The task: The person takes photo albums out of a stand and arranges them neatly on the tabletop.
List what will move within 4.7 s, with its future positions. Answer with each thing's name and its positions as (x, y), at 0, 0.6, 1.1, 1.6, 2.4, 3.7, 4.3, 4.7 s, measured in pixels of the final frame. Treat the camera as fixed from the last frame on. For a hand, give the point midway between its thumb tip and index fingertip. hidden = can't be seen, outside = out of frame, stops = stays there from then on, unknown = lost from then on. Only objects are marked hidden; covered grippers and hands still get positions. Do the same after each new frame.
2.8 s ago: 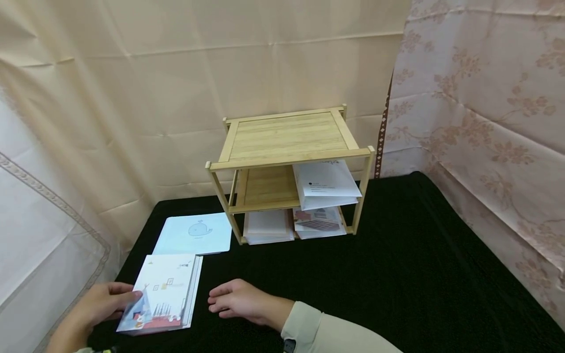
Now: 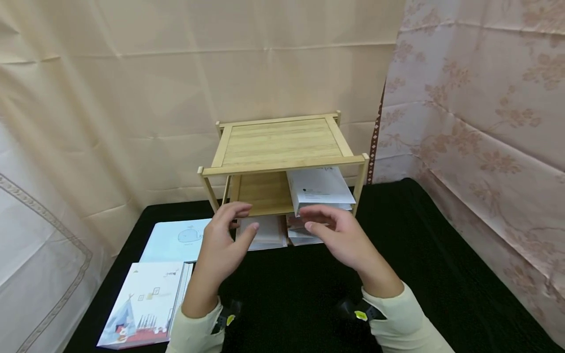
white album with black Chinese lettering: (318, 185) (318, 185) (318, 185) (318, 185) (317, 186) (310, 195) (304, 204) (302, 208)
left hand: (257, 216) (275, 219) (286, 222) (296, 226) (304, 230) (287, 225) (281, 219) (278, 217)
right hand: (304, 217) (323, 203) (335, 197) (333, 201) (333, 203) (327, 213) stops

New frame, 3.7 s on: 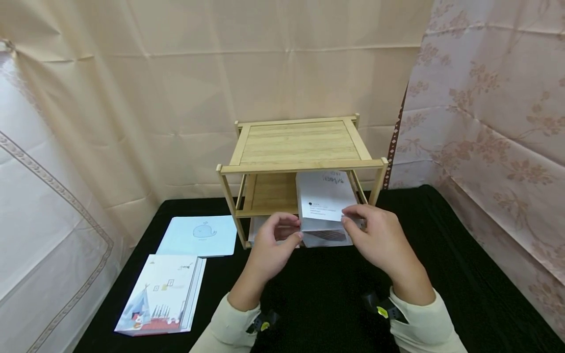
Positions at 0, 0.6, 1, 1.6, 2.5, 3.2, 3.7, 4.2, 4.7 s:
white album with black Chinese lettering: (326, 197) (319, 206) (317, 210) (317, 212) (315, 219) (307, 232) (306, 234) (303, 236) (300, 238)
left hand: (301, 226) (295, 220) (292, 218) (290, 218) (290, 226) (289, 228) (289, 226) (287, 230) (284, 233)
right hand: (343, 216) (341, 218) (340, 219) (346, 213) (334, 217) (326, 228) (326, 231) (323, 232) (320, 238)

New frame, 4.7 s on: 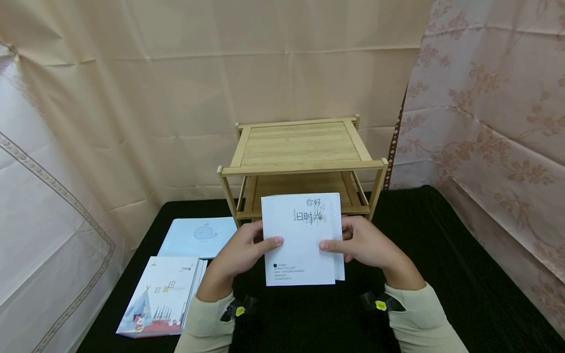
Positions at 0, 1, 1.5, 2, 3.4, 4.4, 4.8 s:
white album with black Chinese lettering: (301, 239) (294, 240) (292, 244) (286, 260) (256, 285) (234, 293) (229, 294)
left hand: (284, 234) (278, 233) (274, 236) (268, 253) (242, 280) (221, 289) (215, 290)
right hand: (321, 239) (314, 241) (314, 245) (309, 260) (280, 285) (259, 293) (253, 295)

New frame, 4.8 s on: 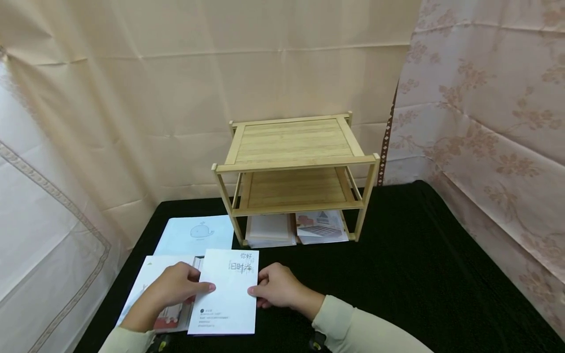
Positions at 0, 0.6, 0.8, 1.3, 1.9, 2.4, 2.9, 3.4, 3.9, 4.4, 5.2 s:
left hand: (212, 287) (205, 287) (205, 287) (203, 287) (204, 281) (209, 266) (229, 252) (239, 229) (247, 227) (255, 235) (257, 238)
right hand: (250, 291) (247, 293) (246, 293) (246, 293) (247, 293) (254, 285) (263, 274) (269, 259) (279, 250) stops

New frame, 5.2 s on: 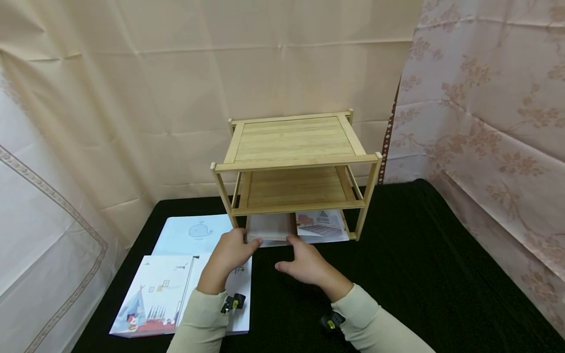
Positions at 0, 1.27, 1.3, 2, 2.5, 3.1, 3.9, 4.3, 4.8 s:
white album with red square characters: (270, 226) (270, 225) (270, 225) (271, 228) (271, 233) (274, 241) (283, 252) (282, 259) (280, 269)
left hand: (257, 238) (247, 231) (247, 231) (247, 237) (247, 241) (249, 244) (259, 251) (259, 258) (259, 270)
right hand: (282, 250) (293, 236) (293, 236) (295, 236) (294, 236) (295, 233) (304, 247) (304, 251) (301, 260)

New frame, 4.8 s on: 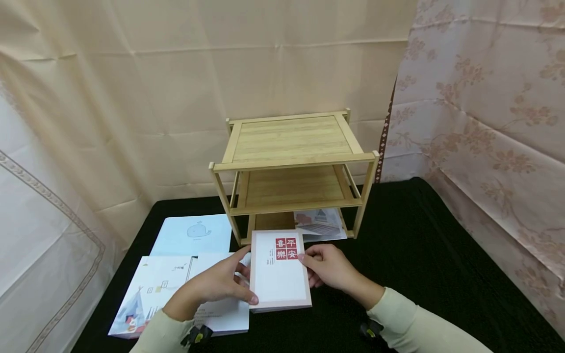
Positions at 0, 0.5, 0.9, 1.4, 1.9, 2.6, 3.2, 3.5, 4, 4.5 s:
white album with red square characters: (279, 268) (278, 276) (281, 279) (281, 282) stops
left hand: (258, 269) (258, 277) (262, 280) (263, 284) (264, 287) (263, 291) (253, 257) (259, 238) (279, 225) (294, 224)
right hand: (300, 259) (298, 268) (299, 274) (300, 276) (299, 278) (298, 279) (304, 268) (306, 261) (309, 246) (320, 235)

